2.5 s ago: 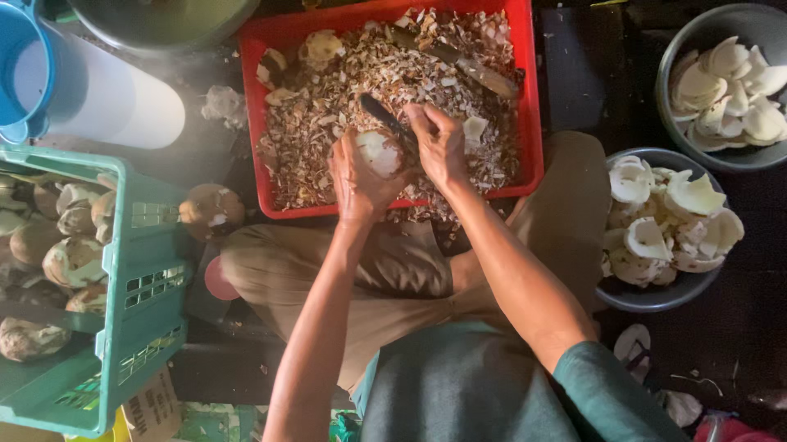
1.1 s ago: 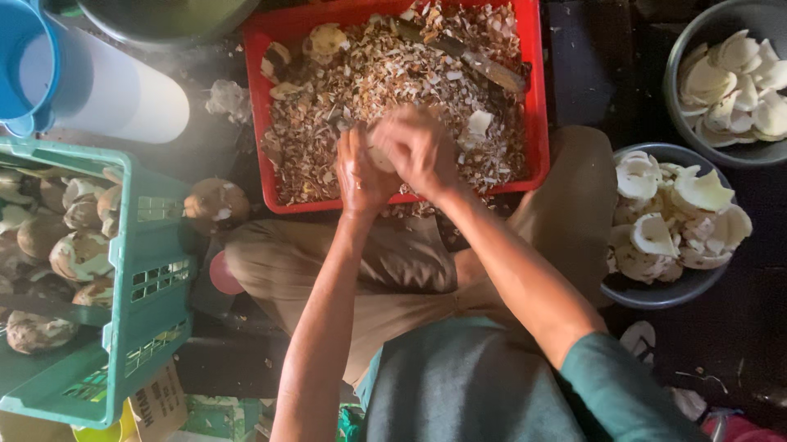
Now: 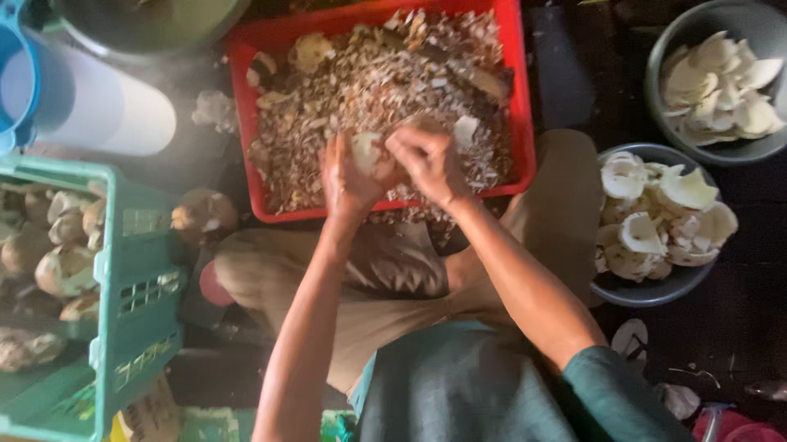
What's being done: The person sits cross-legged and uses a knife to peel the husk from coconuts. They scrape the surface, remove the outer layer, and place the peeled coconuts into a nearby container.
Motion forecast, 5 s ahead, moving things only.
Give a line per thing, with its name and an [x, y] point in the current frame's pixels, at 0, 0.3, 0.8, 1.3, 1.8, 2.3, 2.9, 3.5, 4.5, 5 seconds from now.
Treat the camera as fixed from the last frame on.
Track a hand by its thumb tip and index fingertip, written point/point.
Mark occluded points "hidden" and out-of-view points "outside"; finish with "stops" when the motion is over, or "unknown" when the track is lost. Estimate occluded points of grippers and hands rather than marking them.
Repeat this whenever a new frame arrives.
black peeler: hidden hidden [349, 132] [352, 128] [354, 124] [400, 101] [410, 109] hidden [338, 143] [396, 119]
left hand: [404, 172]/[351, 132] [403, 167]/[355, 136] [400, 165]/[348, 131] [388, 156]/[353, 142] [401, 164]/[352, 133] [396, 176]/[353, 121] [398, 174]/[357, 129] [401, 173]/[368, 137] [396, 167]/[364, 135] [388, 174]/[354, 118]
right hand: [388, 142]/[389, 150] [369, 139]/[373, 150] [372, 146]/[374, 150] [378, 145]/[375, 147] [376, 139]/[380, 152] [415, 126]/[414, 117] [424, 130]/[420, 139] [364, 137]/[359, 130] [353, 146]/[349, 143] [409, 132]/[407, 131]

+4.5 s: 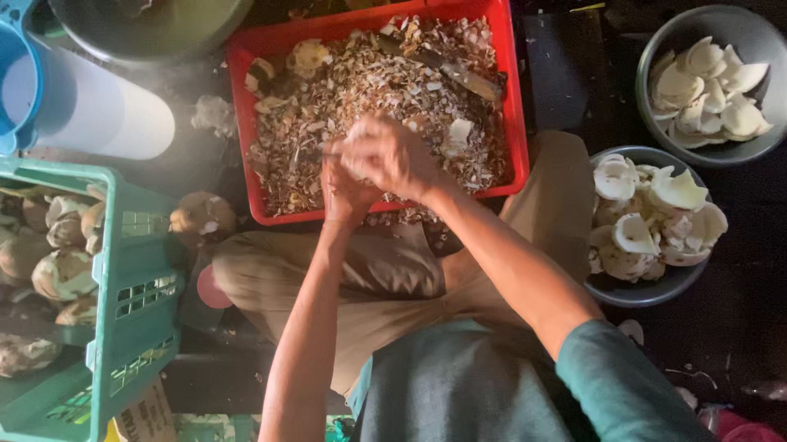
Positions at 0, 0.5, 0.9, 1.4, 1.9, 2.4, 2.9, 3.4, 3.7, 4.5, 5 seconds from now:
black peeler: [334, 147] [393, 123] [379, 129] [362, 137] [344, 145] [373, 138] [400, 131] [393, 132] [396, 125] [403, 110] [405, 138]
left hand: [392, 171]/[360, 139] [385, 177]/[351, 122] [390, 186]/[362, 135] [396, 186]/[367, 139] [386, 170]/[360, 143] [389, 192]/[354, 137] [384, 197]/[356, 125] [382, 192]/[362, 127] [386, 171]/[350, 131] [389, 182]/[329, 124] [389, 187]/[329, 128]
right hand: [349, 150]/[346, 147] [405, 136]/[403, 135] [386, 146]/[383, 146] [372, 151]/[370, 152] [372, 154]/[370, 148] [374, 149]/[373, 140] [412, 146]/[408, 143] [409, 146]/[404, 143] [367, 150]/[365, 141] [419, 124]/[417, 118] [428, 126]/[427, 123]

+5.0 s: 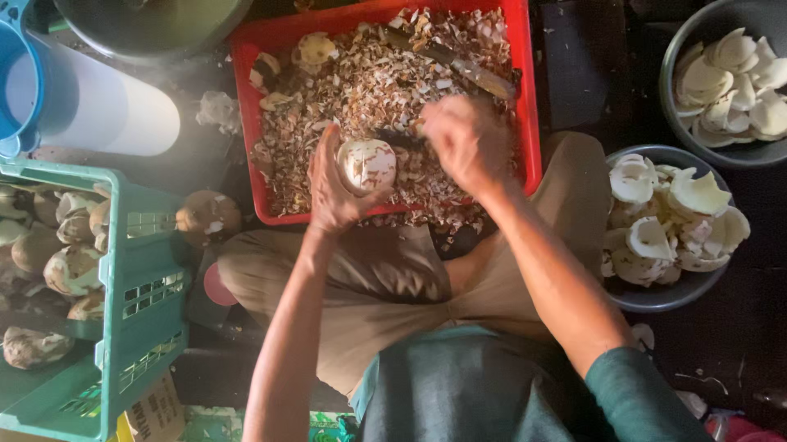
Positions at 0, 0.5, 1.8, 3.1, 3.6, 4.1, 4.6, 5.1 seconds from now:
black peeler: [406, 136] [412, 157] stops
wooden-handled knife: [459, 65] [445, 63] [384, 194] [407, 195] [412, 200] [442, 203] [502, 151] [502, 151]
left hand: [390, 186]/[327, 127] [377, 196]/[361, 137] [354, 186]/[313, 159] [358, 158]/[340, 149] [377, 160]/[345, 150] [359, 170]/[336, 146] [368, 166]/[347, 147] [360, 172]/[349, 144]
right hand: [430, 123]/[429, 120] [467, 94]/[469, 55] [417, 230]/[412, 196] [418, 224]/[419, 193] [426, 227]/[426, 201] [484, 228]/[468, 203] [396, 187]/[369, 145] [378, 175]/[353, 153]

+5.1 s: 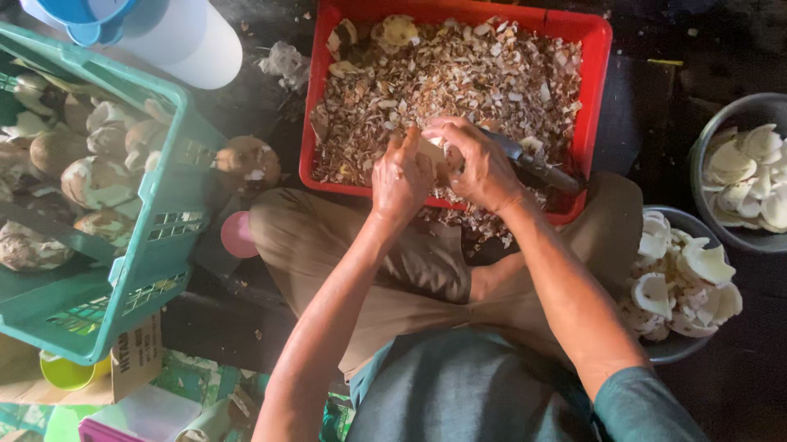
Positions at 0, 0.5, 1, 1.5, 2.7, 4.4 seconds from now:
peeled white coconut: [430, 155] [428, 149] [418, 143] [433, 133] [409, 198] outside
left hand: [416, 154]/[412, 125] [376, 167]/[376, 150] [382, 172]/[359, 143] [432, 167]/[400, 125] [347, 183]/[356, 165] [344, 79]/[312, 53]
right hand: [438, 161]/[424, 133] [470, 110]/[464, 102] [446, 135]/[447, 126] [446, 132]/[452, 116] [446, 199]/[432, 169] outside

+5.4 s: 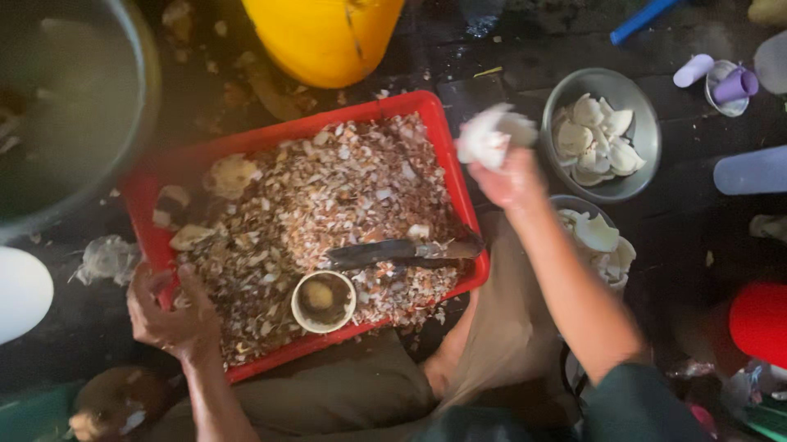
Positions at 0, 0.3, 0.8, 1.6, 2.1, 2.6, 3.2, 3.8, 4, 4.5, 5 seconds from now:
peeled white coconut: [494, 135] [592, 140] [592, 140] [592, 140] [592, 140] [592, 140] [592, 140] hidden hidden hidden hidden
broken brown-and-white coconut: [64, 94] [64, 94] [64, 94] [78, 75] [85, 62] [77, 29] [312, 292] [335, 305] [322, 315] stops
patchy tan-and-white coconut: [0, 0] [0, 0] [0, 0] [0, 0] [0, 0] [0, 0] [0, 0] [0, 0] outside outside [122, 138]
left hand: [182, 269]/[147, 264] [186, 263]/[157, 257] [207, 247]/[173, 240] [189, 245]/[151, 239] [196, 248]/[158, 243] [190, 248]/[153, 244] [182, 279]/[144, 276] outside outside outside [80, 297]/outside
right hand: [514, 132]/[487, 120] [627, 142]/[598, 141] [173, 130]/[156, 107] [41, 61]/[79, 35] [64, 8]/[75, 67] outside/[40, 38] [328, 320]/[294, 254] [369, 329]/[333, 284] [378, 329]/[349, 279] [286, 306]/[255, 261] [133, 100]/[110, 114]

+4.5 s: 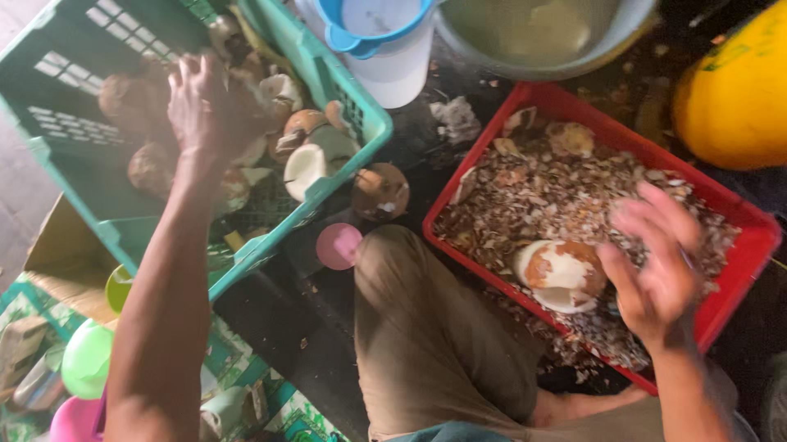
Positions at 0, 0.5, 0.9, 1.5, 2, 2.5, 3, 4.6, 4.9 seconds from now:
patchy tan-and-white coconut: [231, 113] [585, 64] outside outside outside outside outside hidden hidden
orange-brown spotted coconut: [230, 190] [230, 190] [230, 190] [232, 194] [233, 198] [292, 110] [602, 9] outside hidden
smooth brown coconut: [227, 102] [227, 102] [227, 102] [227, 102] [227, 102] [227, 102] [227, 110] outside outside
large pale brown coconut: [128, 101] [128, 101] [128, 101] [128, 101] [128, 101] [128, 101] [128, 101] [114, 22] [417, 14]
long yellow-handled knife: [199, 186] [199, 186] [199, 186] [226, 170] [204, 170] stops
left hand: [272, 118]/[223, 70] [512, 124]/[488, 24] [172, 184]/[143, 177] [245, 199]/[223, 178] [243, 194]/[240, 162] [318, 147]/[257, 66] [236, 139]/[217, 82] [182, 49]/[110, 10] [375, 72]/outside
right hand: [595, 249]/[623, 207] [653, 53]/[602, 45] [646, 13]/[626, 7] [268, 139]/[262, 133] [287, 154]/[282, 150] [327, 138]/[321, 81] [625, 2]/[625, 1] [538, 19]/outside [478, 13]/[439, 11]

